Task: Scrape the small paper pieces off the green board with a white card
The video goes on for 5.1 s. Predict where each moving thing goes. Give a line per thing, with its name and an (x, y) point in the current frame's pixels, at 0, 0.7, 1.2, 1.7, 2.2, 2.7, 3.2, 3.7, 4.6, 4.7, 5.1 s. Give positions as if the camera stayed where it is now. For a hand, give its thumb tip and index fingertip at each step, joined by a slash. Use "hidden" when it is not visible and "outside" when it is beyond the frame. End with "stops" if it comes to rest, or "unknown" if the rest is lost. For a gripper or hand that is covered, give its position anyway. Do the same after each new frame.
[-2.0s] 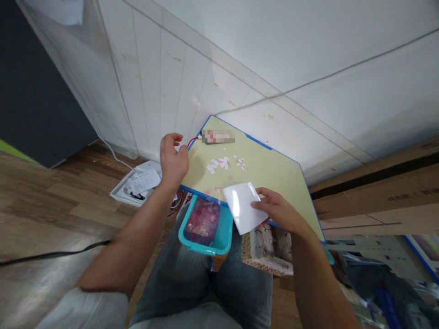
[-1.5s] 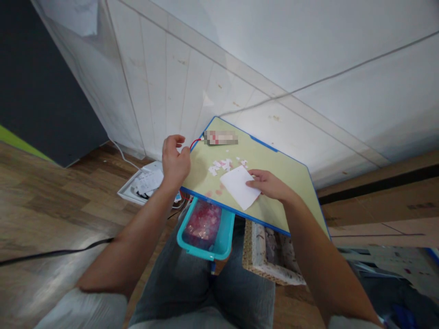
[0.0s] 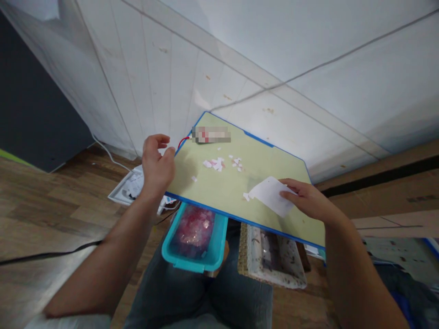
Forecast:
white card: (272, 195) (245, 199) (254, 166) (261, 179) (256, 190) (257, 161) (282, 184) (255, 158) (253, 157) (257, 155) (263, 159)
left hand: (171, 150)/(168, 140) (169, 149)/(165, 140) (171, 149)/(167, 140) (172, 148)/(167, 139) (172, 149)/(166, 139) (196, 132)/(196, 125) (192, 130)/(193, 120) (195, 130)/(197, 121) stops
right hand: (281, 192)/(272, 184) (264, 199)/(251, 199) (267, 171)/(259, 166) (281, 189)/(269, 182) (277, 200)/(263, 192) (268, 160)/(261, 157) (289, 180)/(282, 177) (264, 158)/(258, 154) (264, 155)/(258, 152) (266, 156)/(260, 152) (273, 160)/(266, 156)

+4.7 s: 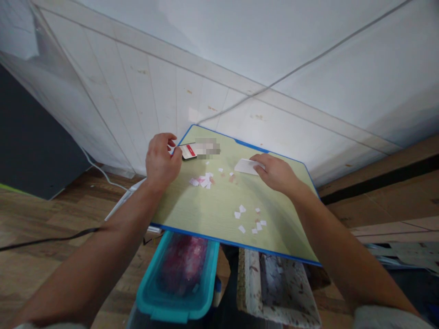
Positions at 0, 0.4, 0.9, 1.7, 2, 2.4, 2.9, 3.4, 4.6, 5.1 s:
white card: (248, 167) (254, 172) (273, 190) (269, 204) (267, 207) (252, 200) (280, 215) (296, 225) (306, 238) (309, 254)
small white paper pieces: (250, 221) (250, 221) (250, 221) (250, 220) (250, 220) (248, 218) (252, 221) (256, 222) (268, 228) (265, 227)
left hand: (177, 150)/(177, 139) (178, 150)/(179, 139) (183, 152)/(184, 145) stops
right hand: (258, 167)/(251, 164) (265, 172)/(258, 168) (283, 192)/(276, 186) (282, 209)/(274, 203) (280, 211)/(271, 206) (267, 203)/(258, 199) (292, 220)/(282, 213) (311, 234)/(301, 225) (323, 248)/(312, 238) (334, 269)/(322, 262)

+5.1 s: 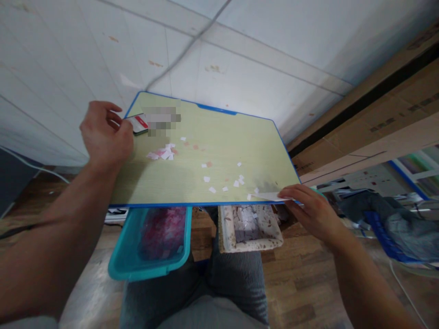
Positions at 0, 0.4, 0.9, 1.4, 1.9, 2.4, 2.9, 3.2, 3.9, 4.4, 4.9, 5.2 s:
white card: (270, 196) (261, 174) (274, 210) (260, 208) (222, 190) (256, 205) (256, 198) (249, 192) (237, 200) (265, 199) (274, 186) (269, 175)
small white paper pieces: (231, 183) (232, 182) (224, 184) (223, 184) (195, 180) (213, 179) (207, 178) (207, 178) (209, 184) (209, 178) (206, 175) (206, 175)
right hand: (289, 201)/(280, 198) (275, 181)/(266, 179) (296, 216)/(286, 210) (266, 203)/(264, 197) (228, 188)/(230, 183) (262, 200)/(261, 196) (268, 195)/(267, 190) (260, 189)/(258, 183) (245, 192)/(241, 187) (275, 193)/(273, 187) (284, 190)/(282, 184) (276, 176)/(271, 171)

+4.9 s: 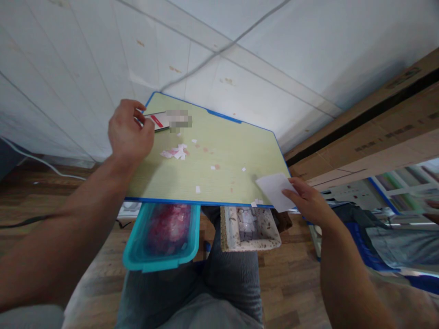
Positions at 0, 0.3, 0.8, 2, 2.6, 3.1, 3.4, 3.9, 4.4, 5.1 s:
white card: (276, 191) (272, 181) (273, 183) (225, 181) (208, 186) (267, 200) (283, 206) (229, 174) (243, 179) (275, 202)
small white paper pieces: (221, 177) (221, 177) (221, 177) (221, 177) (183, 180) (237, 194) (204, 169) (204, 169) (220, 174) (243, 202)
right hand: (286, 195)/(283, 190) (279, 182)/(274, 178) (281, 183)/(277, 178) (228, 180)/(228, 175) (217, 178)/(214, 174) (271, 192)/(268, 191) (288, 198)/(283, 195) (235, 168)/(233, 166) (248, 173)/(246, 173) (280, 199)/(277, 195)

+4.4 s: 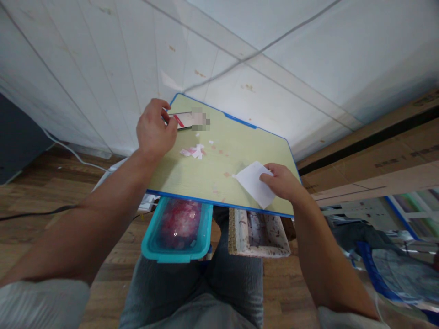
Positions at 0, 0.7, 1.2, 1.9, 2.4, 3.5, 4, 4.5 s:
white card: (256, 184) (286, 210) (282, 217) (240, 172) (235, 142) (248, 176) (219, 193) (220, 171)
small white paper pieces: (234, 176) (255, 206) (250, 215) hidden hidden hidden hidden hidden
left hand: (173, 123)/(173, 109) (172, 121)/(170, 109) (171, 122)/(169, 109) (155, 148)/(151, 137) stops
right hand: (262, 178)/(259, 178) (293, 207)/(289, 202) (288, 210)/(284, 206) (247, 168)/(245, 164) (240, 140)/(238, 135) (252, 173)/(252, 171) (228, 187)/(228, 182) (224, 167)/(221, 162)

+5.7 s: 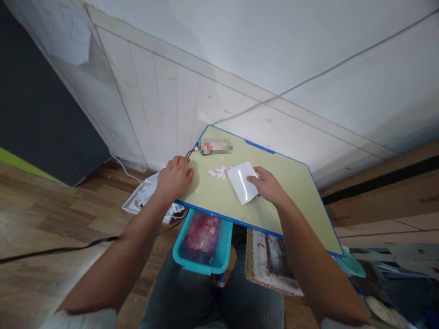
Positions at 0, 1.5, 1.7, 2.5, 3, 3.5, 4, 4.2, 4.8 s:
white card: (244, 182) (269, 199) (261, 199) (258, 203) (316, 233) (260, 194) (277, 215) (290, 226) (292, 208)
right hand: (249, 179)/(247, 175) (275, 203)/(271, 195) (269, 201)/(265, 192) (267, 204)/(270, 195) (319, 232)/(320, 221) (267, 196)/(269, 187) (287, 217)/(286, 207) (298, 230)/(296, 220) (299, 212)/(297, 203)

